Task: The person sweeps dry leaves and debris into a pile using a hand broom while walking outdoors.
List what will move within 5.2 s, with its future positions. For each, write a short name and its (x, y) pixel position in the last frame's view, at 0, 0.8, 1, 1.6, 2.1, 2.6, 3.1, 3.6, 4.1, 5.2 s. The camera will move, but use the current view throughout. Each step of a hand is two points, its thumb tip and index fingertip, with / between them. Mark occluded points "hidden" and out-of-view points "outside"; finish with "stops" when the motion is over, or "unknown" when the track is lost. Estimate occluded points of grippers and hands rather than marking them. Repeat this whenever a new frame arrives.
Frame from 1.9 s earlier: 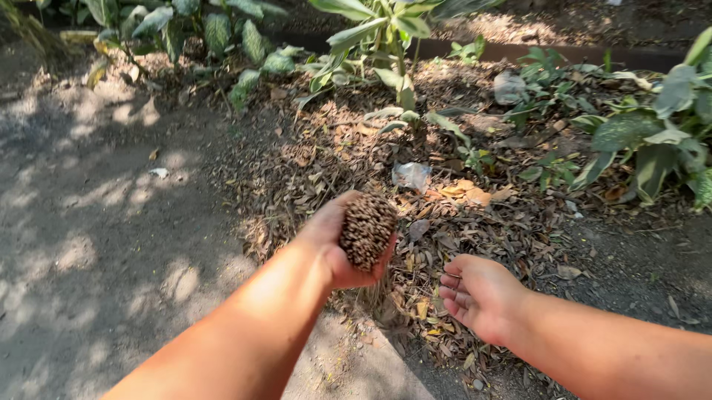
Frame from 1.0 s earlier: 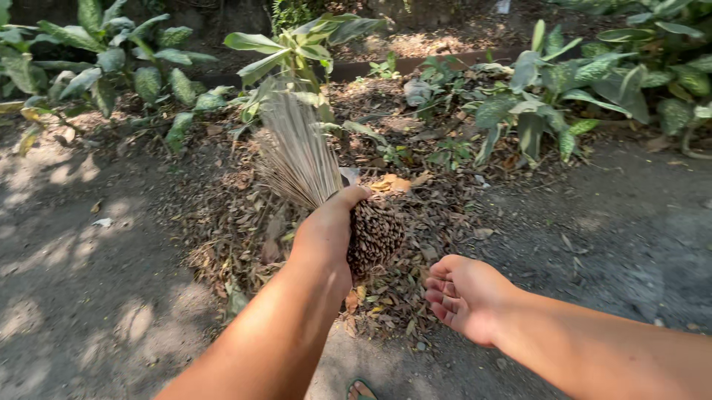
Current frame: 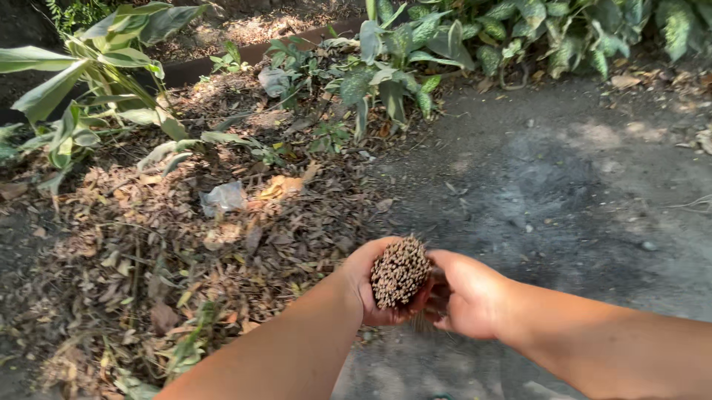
stick hand broom: (402, 274) (311, 291) (314, 291) (381, 242) (349, 293) (320, 282) (323, 263) (376, 243) (368, 303) (387, 204)
left hand: (411, 240)/(424, 258) (292, 266)/(317, 271) (287, 261)/(321, 266) (378, 197)/(404, 201) (345, 261)/(362, 270) (298, 253)/(314, 261) (304, 235)/(318, 238) (388, 198)/(407, 213) (349, 263)/(361, 270) (396, 171)/(403, 187)
right hand: (426, 260)/(416, 270) (314, 263)/(315, 281) (318, 260)/(315, 282) (397, 201)/(373, 224) (367, 239)/(368, 259) (301, 255)/(293, 268) (306, 232)/(298, 247) (360, 181)/(346, 217) (427, 226)/(432, 243) (402, 175)/(389, 188)

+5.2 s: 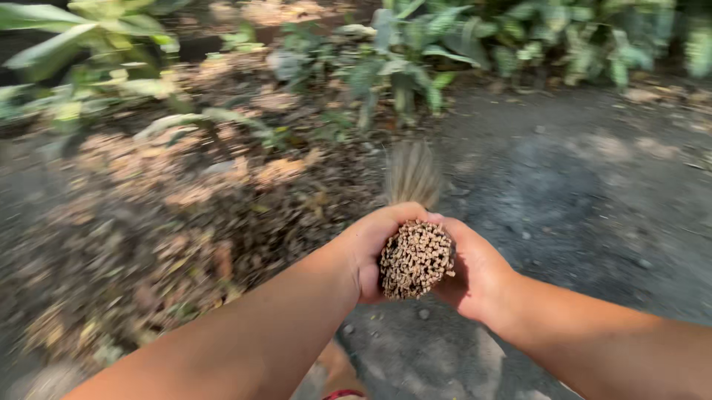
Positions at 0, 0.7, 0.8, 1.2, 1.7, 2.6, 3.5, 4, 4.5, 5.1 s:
stick hand broom: (416, 244) (391, 235) (387, 231) (374, 210) (477, 192) (348, 194) (480, 180) (341, 160) (336, 135) (433, 227)
left hand: (434, 216)/(439, 234) (396, 210)/(397, 220) (387, 209)/(389, 218) (375, 176)/(389, 185) (479, 152)/(497, 160) (339, 169)/(347, 176) (484, 131)/(502, 137) (309, 131)/(335, 140) (320, 94)/(344, 101) (421, 193)/(445, 207)
right hand: (435, 216)/(418, 225) (377, 213)/(368, 224) (370, 209)/(360, 227) (358, 190)/(337, 202) (468, 163)/(447, 172) (335, 173)/(323, 191) (469, 152)/(451, 159) (516, 168)/(509, 180) (499, 161)/(493, 170) (521, 156)/(512, 164)

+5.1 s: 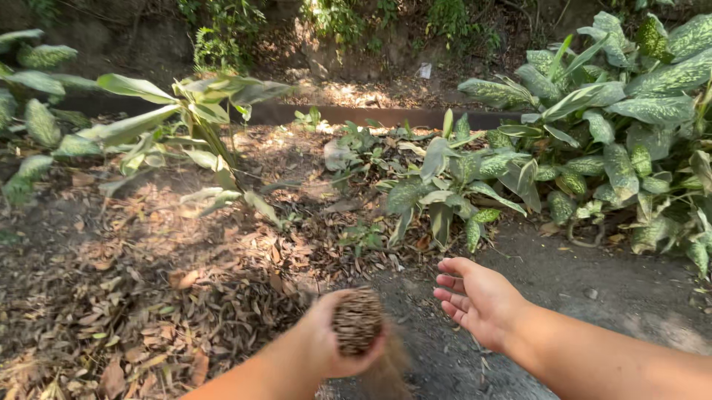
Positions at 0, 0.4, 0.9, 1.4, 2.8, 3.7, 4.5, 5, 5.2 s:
stick hand broom: (363, 330) (254, 277) (298, 313) (211, 338) (261, 269) (464, 290) outside outside outside
left hand: (355, 294)/(376, 310) (233, 238)/(255, 253) (297, 276)/(319, 289) (212, 300)/(223, 323) (263, 216)/(289, 239) (485, 201)/(534, 231) outside unknown
right hand: (449, 264)/(442, 270) (443, 266)/(438, 271) (398, 275)/(394, 279) (378, 288)/(376, 292) (408, 336)/(403, 337) outside unknown

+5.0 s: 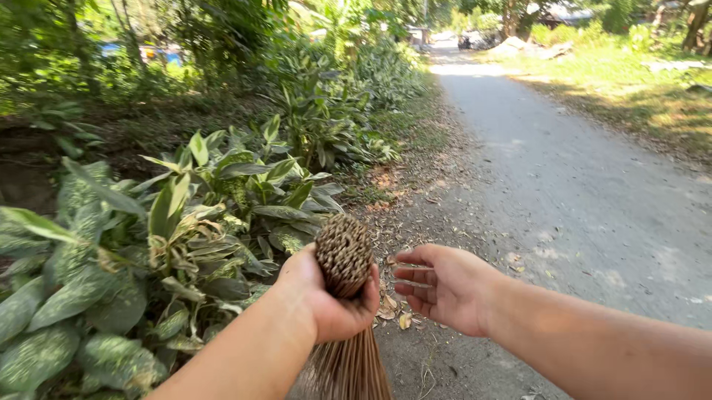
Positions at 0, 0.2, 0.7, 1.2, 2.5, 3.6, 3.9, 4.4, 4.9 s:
stick hand broom: (346, 287) (352, 263) (359, 229) (402, 230) (322, 237) (344, 247) (374, 242) (311, 245) (345, 215)
left hand: (335, 248)/(364, 253) (339, 227)/(372, 233) (349, 203)/(373, 209) (397, 211)/(410, 211) (317, 237)/(317, 246) (352, 239)/(353, 249) (373, 232)/(377, 238) (322, 239)/(320, 245) (349, 211)/(348, 218)
right hand: (414, 255)/(400, 261) (401, 239)/(388, 245) (389, 221)/(377, 226) (405, 214)/(391, 223) (376, 232)/(373, 237) (400, 215)/(398, 218) (397, 212)/(394, 216) (390, 209)/(387, 212) (386, 210)/(383, 213)

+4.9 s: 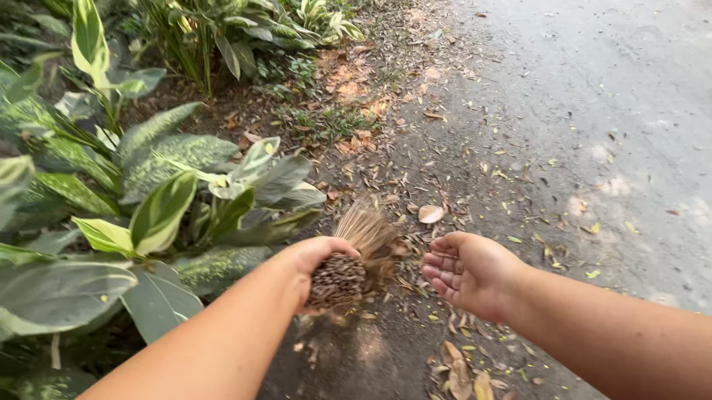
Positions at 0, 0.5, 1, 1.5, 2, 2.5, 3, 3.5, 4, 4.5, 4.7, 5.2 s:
stick hand broom: (347, 264) (344, 312) (376, 265) (440, 266) (484, 261) (455, 293) (429, 180) (398, 207) (512, 202) (567, 298) (528, 206) (623, 220)
left hand: (355, 252)/(355, 269) (354, 291)/(358, 309) (394, 284)/(392, 299) (444, 219)/(461, 250) (517, 262)/(524, 277) (475, 273)/(468, 293) (441, 193)/(433, 179) (416, 188)/(400, 202) (543, 210)/(532, 219) (589, 266)/(584, 294) (536, 161)/(535, 194) (653, 214)/(644, 228)
right hand: (443, 242)/(435, 248) (453, 255)/(445, 260) (495, 262)/(485, 266) (598, 313)/(583, 315) (637, 347)/(625, 347) (563, 343)/(555, 343) (534, 299)/(523, 297) (540, 299)/(534, 297) (590, 330)/(580, 327) outside outside (699, 341)/(688, 339)

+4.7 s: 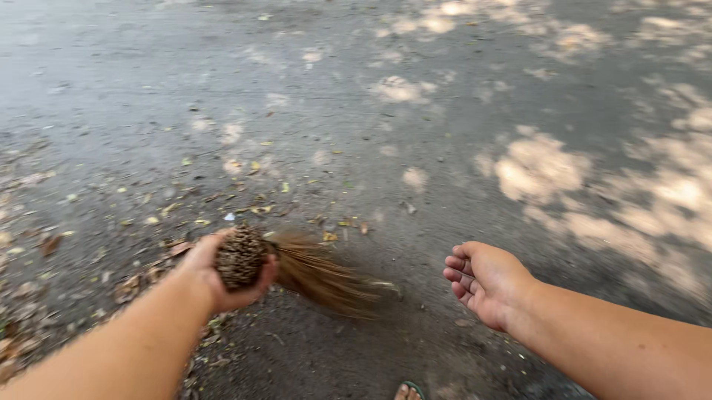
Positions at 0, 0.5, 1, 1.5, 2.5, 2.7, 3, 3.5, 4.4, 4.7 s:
stick hand broom: (276, 262) (325, 212) (241, 214) (310, 141) (317, 93) (343, 82) (297, 121) (263, 94) (267, 87) (313, 49)
left hand: (238, 232)/(268, 251) (331, 193)/(338, 205) (204, 188)/(232, 203) (315, 118)/(321, 126) (320, 81)/(326, 87) (339, 69)/(347, 73) (269, 109)/(292, 115) (261, 81)/(268, 84) (261, 74)/(272, 80) (312, 39)/(316, 43)
right hand: (460, 251)/(457, 255) (417, 222)/(414, 226) (378, 195)/(378, 198) (384, 153)/(382, 156) (383, 100)/(381, 108) (369, 93)/(364, 103) (356, 93)/(354, 104) (339, 74)/(337, 86) (345, 48)/(347, 59) (342, 46)/(342, 57)

